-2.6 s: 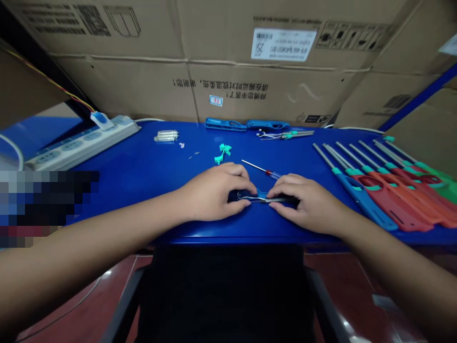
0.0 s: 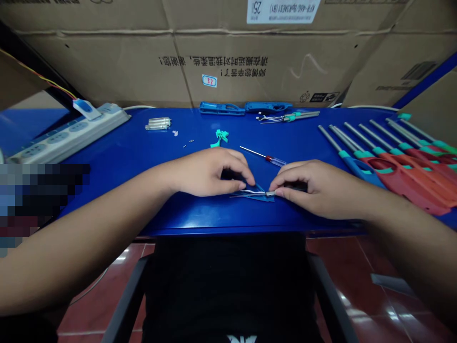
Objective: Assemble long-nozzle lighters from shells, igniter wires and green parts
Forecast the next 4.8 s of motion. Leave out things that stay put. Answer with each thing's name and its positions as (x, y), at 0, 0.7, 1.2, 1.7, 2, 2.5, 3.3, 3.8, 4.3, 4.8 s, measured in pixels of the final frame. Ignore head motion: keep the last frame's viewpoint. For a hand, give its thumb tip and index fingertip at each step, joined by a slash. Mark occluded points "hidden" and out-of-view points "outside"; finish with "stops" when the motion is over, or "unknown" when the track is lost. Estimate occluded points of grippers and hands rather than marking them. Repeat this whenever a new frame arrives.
blue lighter shell with metal nozzle and igniter wires: (260, 193) (254, 191) (249, 189) (238, 188) (239, 189) (257, 191) (260, 193) stops
left hand: (245, 185)/(257, 186) (234, 185)/(235, 184) (233, 186)/(232, 183) (222, 185)/(231, 180) (221, 183)/(230, 184) (245, 186)/(251, 187) (251, 192)/(256, 192) (253, 197)/(261, 194) (251, 199)/(261, 193) (250, 201)/(259, 195)
right hand: (276, 190)/(269, 197) (275, 190)/(268, 196) (256, 187)/(248, 187) (241, 185)/(231, 187) (239, 185)/(229, 188) (280, 192)/(270, 185) (276, 193)/(264, 193) (276, 190)/(264, 191) (276, 192)/(267, 194) (277, 192)/(272, 197)

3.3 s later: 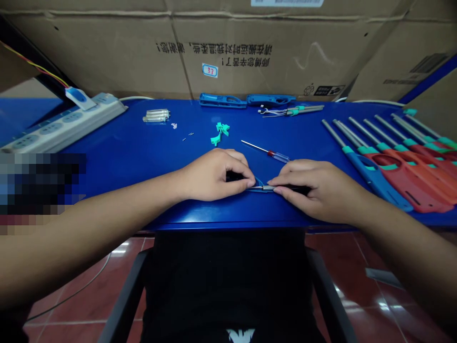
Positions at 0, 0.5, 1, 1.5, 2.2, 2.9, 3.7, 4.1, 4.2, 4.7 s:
left hand: (253, 186)/(257, 187) (254, 192)/(262, 188) (252, 194)/(262, 188) (252, 196)/(261, 190) (253, 192)/(265, 187) (253, 197)/(266, 189) stops
right hand: (278, 188)/(266, 188) (278, 185)/(266, 186) (278, 187)/(268, 189) (279, 187)/(274, 192) (277, 185)/(269, 184) (278, 184)/(267, 187) (278, 183)/(267, 186) (280, 182)/(270, 187) (279, 183)/(270, 188) (277, 182)/(266, 188)

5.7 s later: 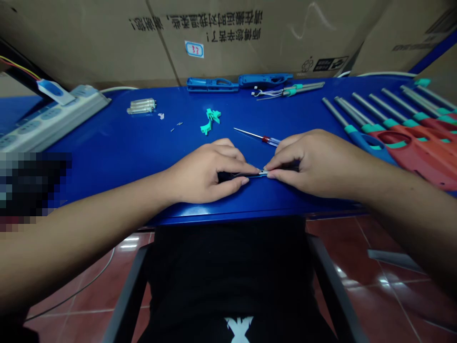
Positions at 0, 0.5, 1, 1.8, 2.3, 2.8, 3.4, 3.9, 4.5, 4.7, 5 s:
blue lighter shell with metal nozzle and igniter wires: (261, 174) (258, 175) (252, 175) (244, 179) (241, 182) (241, 184) stops
left hand: (247, 185)/(264, 179) (247, 185)/(253, 175) (243, 186)/(250, 176) (231, 188)/(235, 188) (230, 190)/(235, 191) (233, 192)/(237, 193) (232, 193)/(239, 194) (237, 192)/(237, 191) (235, 191)/(238, 193) (233, 191)/(236, 193) (232, 195)/(233, 200)
right hand: (273, 171)/(264, 176) (271, 173)/(264, 175) (269, 175)/(251, 180) (261, 182)/(251, 186) (258, 185)/(239, 189) (256, 188)/(242, 192) (255, 192)/(248, 197) stops

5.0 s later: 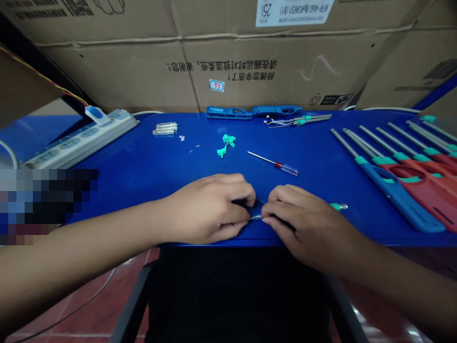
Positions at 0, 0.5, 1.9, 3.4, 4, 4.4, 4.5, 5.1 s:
blue lighter shell with metal nozzle and igniter wires: (258, 212) (255, 213) (254, 213) (253, 213) (248, 212) (243, 215) stops
left hand: (248, 220)/(247, 225) (246, 224)/(244, 225) (246, 224)/(252, 224) (234, 210)/(236, 210) (233, 211)/(233, 211) (228, 216)/(233, 207) (223, 217)/(229, 206) (226, 228)/(235, 218)
right hand: (269, 216)/(263, 221) (270, 219)/(258, 221) (267, 220)/(262, 223) (265, 219)/(262, 221) (255, 218)/(254, 214) (245, 210)/(236, 212) (244, 210)/(233, 213) (246, 211)/(230, 217)

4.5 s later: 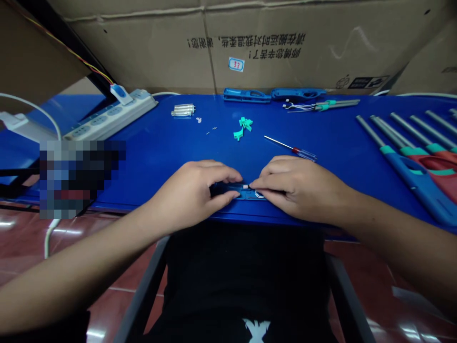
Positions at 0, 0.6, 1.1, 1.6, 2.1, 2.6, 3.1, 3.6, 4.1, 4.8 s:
left hand: (239, 193)/(245, 184) (242, 203)/(249, 196) (243, 206)/(252, 195) (243, 204)/(258, 200) (244, 206)/(257, 200) (242, 205)/(257, 201) (241, 210)/(255, 206) stops
right hand: (259, 188)/(248, 192) (261, 190)/(245, 195) (270, 204)/(260, 208) (267, 202)/(259, 204) (262, 199)/(258, 204) (265, 200)/(259, 208) (263, 203)/(259, 210) (266, 205)/(260, 212) (266, 205)/(258, 212) (259, 197)/(247, 198)

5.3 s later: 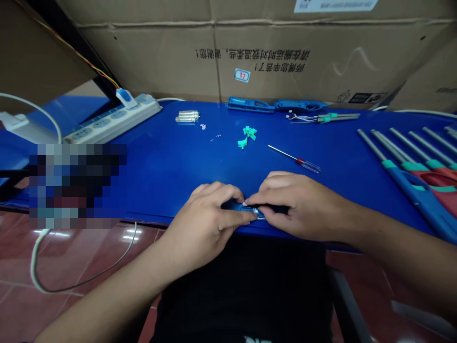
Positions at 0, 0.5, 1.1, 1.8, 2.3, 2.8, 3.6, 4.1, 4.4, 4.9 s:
blue lighter shell with metal nozzle and igniter wires: (259, 212) (262, 212) (262, 211) (268, 211) (266, 202) (261, 195) (262, 199) stops
green plastic trigger piece: (247, 131) (247, 131) (247, 131) (247, 131) (247, 131) (247, 127) (254, 170) (258, 193) (253, 172) (250, 178)
left hand: (242, 216)/(260, 219) (243, 217)/(260, 219) (242, 218)/(256, 216) (248, 221)/(256, 217) (242, 213)/(252, 209) (239, 207)/(250, 202) (252, 176)/(256, 167) (254, 192)/(260, 184) (245, 186)/(247, 156) (244, 176)/(245, 177)
right hand: (263, 208)/(245, 210) (262, 208)/(248, 215) (268, 210)/(255, 212) (287, 220)/(274, 221) (281, 163)/(268, 159) (252, 129)/(243, 127) (265, 171)/(253, 162) (266, 195)/(252, 183) (265, 173)/(256, 168) (263, 186)/(254, 181)

